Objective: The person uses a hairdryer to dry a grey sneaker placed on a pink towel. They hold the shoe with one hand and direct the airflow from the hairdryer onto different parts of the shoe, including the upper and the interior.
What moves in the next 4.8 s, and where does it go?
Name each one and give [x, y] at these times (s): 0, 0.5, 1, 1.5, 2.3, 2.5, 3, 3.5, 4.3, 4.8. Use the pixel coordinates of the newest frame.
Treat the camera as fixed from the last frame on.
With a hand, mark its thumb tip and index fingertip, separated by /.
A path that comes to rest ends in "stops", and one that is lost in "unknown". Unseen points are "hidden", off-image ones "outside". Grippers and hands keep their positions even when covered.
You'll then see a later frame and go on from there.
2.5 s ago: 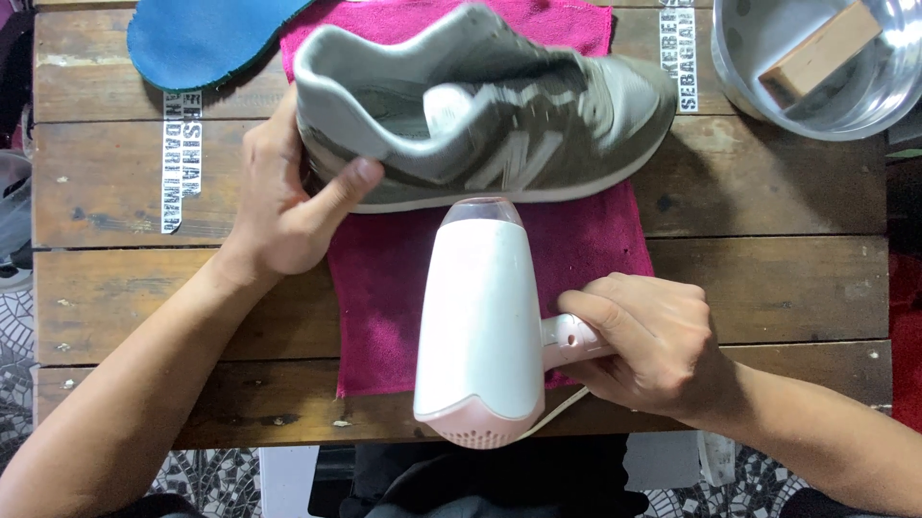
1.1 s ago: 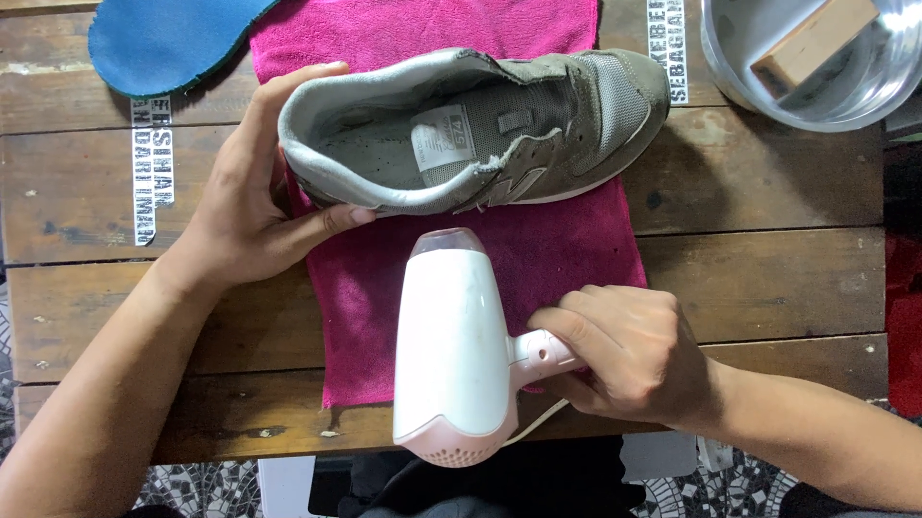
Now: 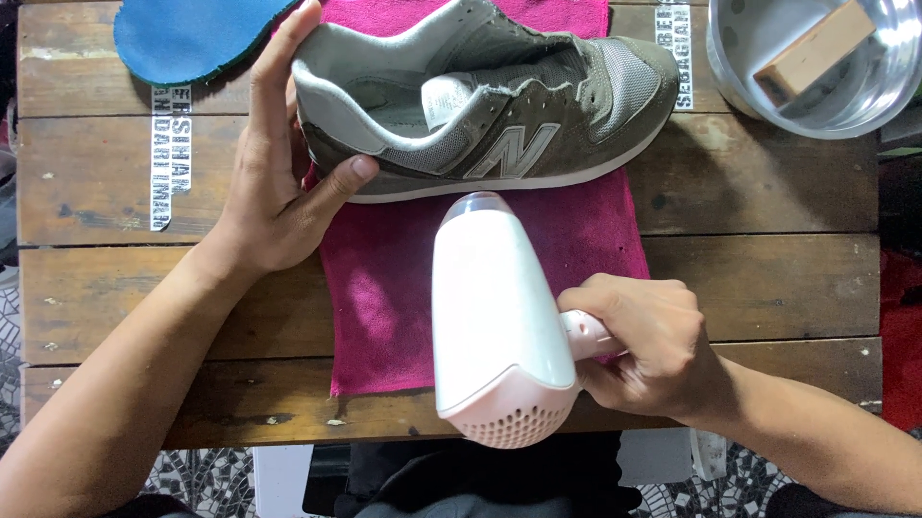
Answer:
white and pink hairdryer: [501, 319] [542, 280] [500, 318] [503, 314] [502, 312] [511, 306] [576, 275] [747, 149] [730, 113] [760, 108]
left hand: [374, 158]/[303, 15] [370, 143]/outside [365, 138]/[312, 49] [362, 141]/[319, 19] [342, 150]/[324, 22] [341, 156]/[324, 22] [367, 159]/[317, 16] [411, 184]/[309, 12] [411, 183]/[303, 20] [409, 186]/[308, 20]
right hand: [558, 356]/[561, 318] [582, 331]/[596, 297] [557, 344]/[559, 314] [558, 344]/[561, 315] [555, 345]/[560, 313] [563, 351]/[569, 304] [623, 312]/[622, 272] [720, 268]/[673, 241] [699, 238]/[659, 222] [726, 230]/[674, 224]

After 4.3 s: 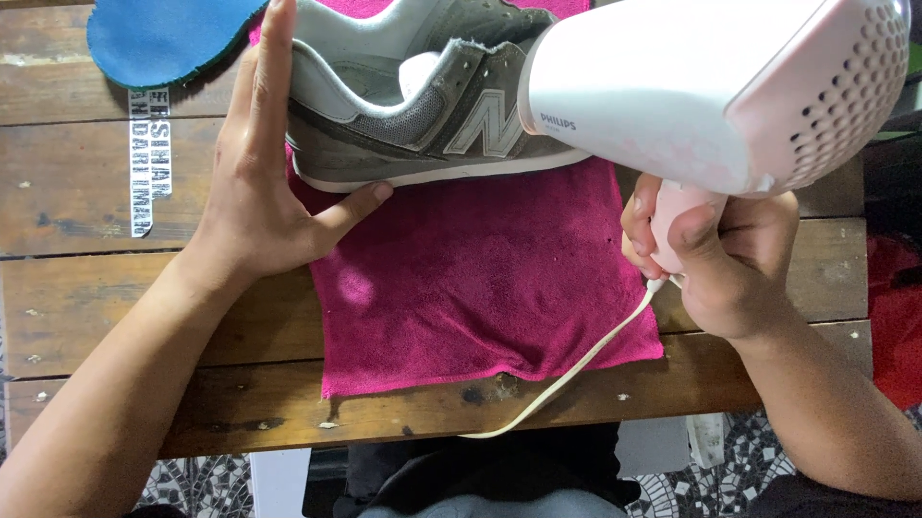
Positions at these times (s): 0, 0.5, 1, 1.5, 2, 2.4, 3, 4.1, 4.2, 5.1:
grey sneaker: [467, 95] [469, 99] [461, 115] [450, 101] [452, 96] [452, 88] [455, 81] [450, 90] [450, 92] [458, 97]
white and pink hairdryer: [709, 98] [738, 91] [747, 71] [714, 96] [653, 157] [641, 116] [651, 113] [589, 143] [585, 151] [565, 168]
left hand: [394, 180]/[272, 15] [391, 183]/[277, 14] [387, 188]/[319, 80] [383, 167]/[256, 7] [373, 165]/[298, 33] [369, 156]/[271, 23] [368, 156]/[292, 37] [369, 164]/[295, 45] [370, 168]/[295, 44] [375, 184]/[297, 61]
right hand: [681, 224]/[643, 210] [708, 215]/[659, 212] [720, 181]/[678, 198] [683, 211]/[651, 229] [621, 260]/[620, 253] [620, 241]/[611, 243] [618, 232]/[623, 239] [590, 261]/[652, 288] [588, 264]/[670, 281] [579, 276]/[654, 280]

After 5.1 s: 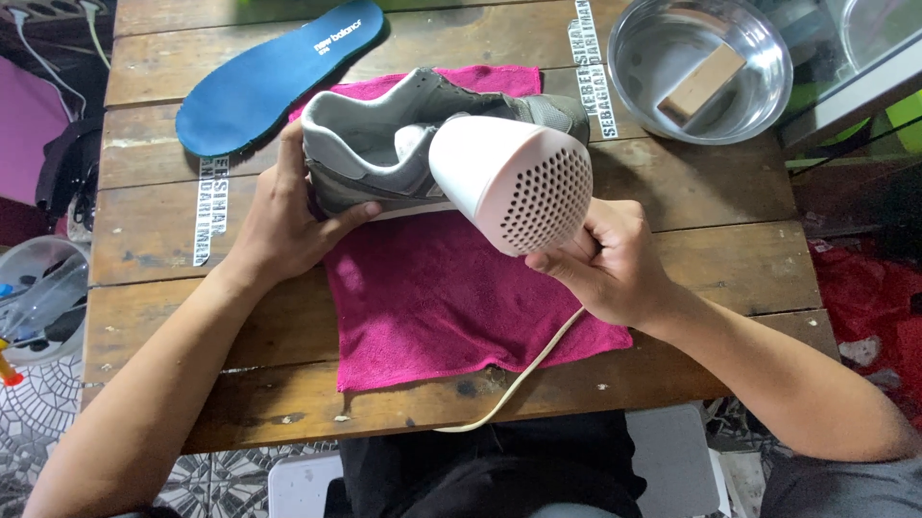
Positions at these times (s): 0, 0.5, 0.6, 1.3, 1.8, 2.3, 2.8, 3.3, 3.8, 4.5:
white and pink hairdryer: [511, 180] [506, 189] [506, 190] [523, 169] [538, 156] [517, 177] [508, 196] [504, 197] [501, 202] [500, 208]
left hand: [379, 211]/[323, 127] [373, 214]/[328, 128] [374, 209]/[328, 127] [372, 187]/[336, 130] [372, 183]/[335, 129] [378, 192]/[337, 140] [384, 219]/[337, 135] [361, 187]/[339, 114] [360, 185]/[347, 134] [382, 206]/[344, 145]
right hand: [530, 258]/[594, 262] [527, 256]/[594, 268] [524, 257]/[592, 271] [540, 238]/[589, 264] [541, 236]/[561, 257] [530, 246]/[580, 264] [526, 263]/[596, 275] [521, 261]/[594, 271] [517, 265]/[587, 275] [521, 270]/[589, 279]

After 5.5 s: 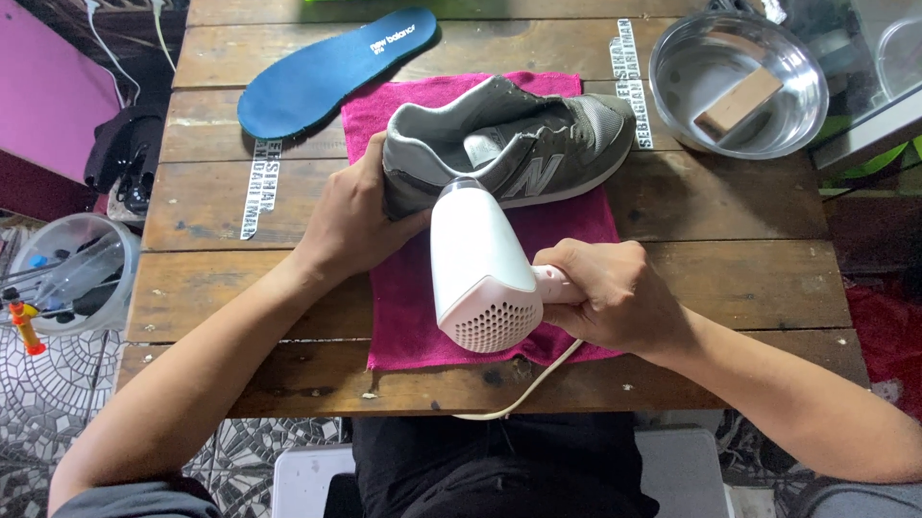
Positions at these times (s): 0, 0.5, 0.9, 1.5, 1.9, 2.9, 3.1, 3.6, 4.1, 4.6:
white and pink hairdryer: [483, 268] [481, 277] [483, 280] [481, 276] [484, 269] [525, 207] [547, 189] [578, 156] stops
left hand: [435, 216]/[401, 140] [440, 219]/[410, 142] [445, 218]/[423, 136] [443, 225]/[423, 136] [435, 226]/[424, 123] [411, 201]/[401, 138] [409, 202]/[399, 136] [404, 184]/[392, 136] [403, 191]/[387, 141] [407, 185]/[407, 149]
right hand: [523, 307]/[532, 276] [521, 318]/[529, 277] [521, 321]/[529, 278] [521, 318]/[526, 277] [521, 312]/[530, 275] [551, 270]/[576, 257] [558, 248]/[624, 269] [581, 238]/[617, 243] [583, 222]/[589, 228] [583, 223]/[585, 236]

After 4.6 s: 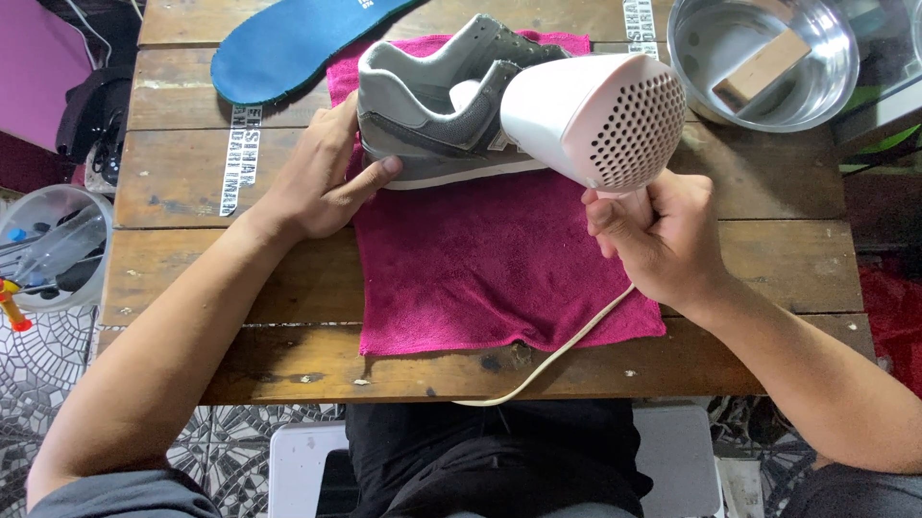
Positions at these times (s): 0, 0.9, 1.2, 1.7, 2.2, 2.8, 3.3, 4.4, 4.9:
white and pink hairdryer: [594, 121] [578, 137] [572, 146] [564, 155] [562, 158] [562, 158] [565, 160] [563, 173] [561, 181]
left hand: [400, 157]/[400, 117] [398, 154]/[392, 115] [397, 153]/[393, 110] [398, 153]/[391, 107] [399, 153]/[393, 108] [401, 154]/[393, 117] [409, 158]/[395, 123] [423, 165]/[408, 108] [433, 168]/[414, 110]
right hand: [595, 202]/[594, 216] [584, 219]/[609, 235] [581, 225]/[641, 239] [576, 231]/[639, 244] [575, 233]/[638, 246] [574, 233]/[640, 248] [575, 235]/[640, 250] [570, 252]/[636, 251] [575, 258]/[632, 251]

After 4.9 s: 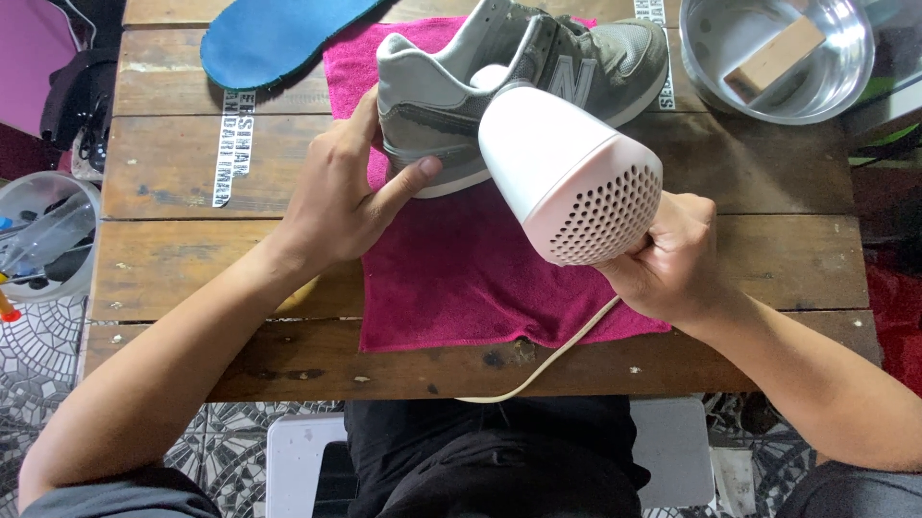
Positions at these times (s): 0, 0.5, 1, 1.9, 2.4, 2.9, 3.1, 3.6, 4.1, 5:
grey sneaker: [516, 95] [513, 95] [518, 99] [525, 109] [526, 112] [527, 113] [525, 108] [521, 105] [518, 103] [514, 96]
white and pink hairdryer: [569, 174] [571, 172] [568, 177] [577, 183] [589, 183] [585, 187] [576, 187] [570, 187] [572, 177] [572, 159]
left hand: [438, 160]/[417, 97] [435, 159]/[413, 94] [449, 167]/[409, 84] [473, 188]/[414, 68] [478, 195]/[418, 73] [474, 197]/[416, 73] [472, 194]/[413, 70] [464, 186]/[412, 70] [450, 172]/[408, 71] [435, 158]/[409, 89]
right hand: [583, 254]/[640, 247] [581, 250]/[642, 249] [582, 256]/[640, 252] [582, 271]/[636, 278] [593, 270]/[639, 281] [602, 271]/[643, 282] [582, 274]/[621, 276] [579, 270]/[640, 277] [574, 260]/[650, 269] [578, 241]/[650, 256]

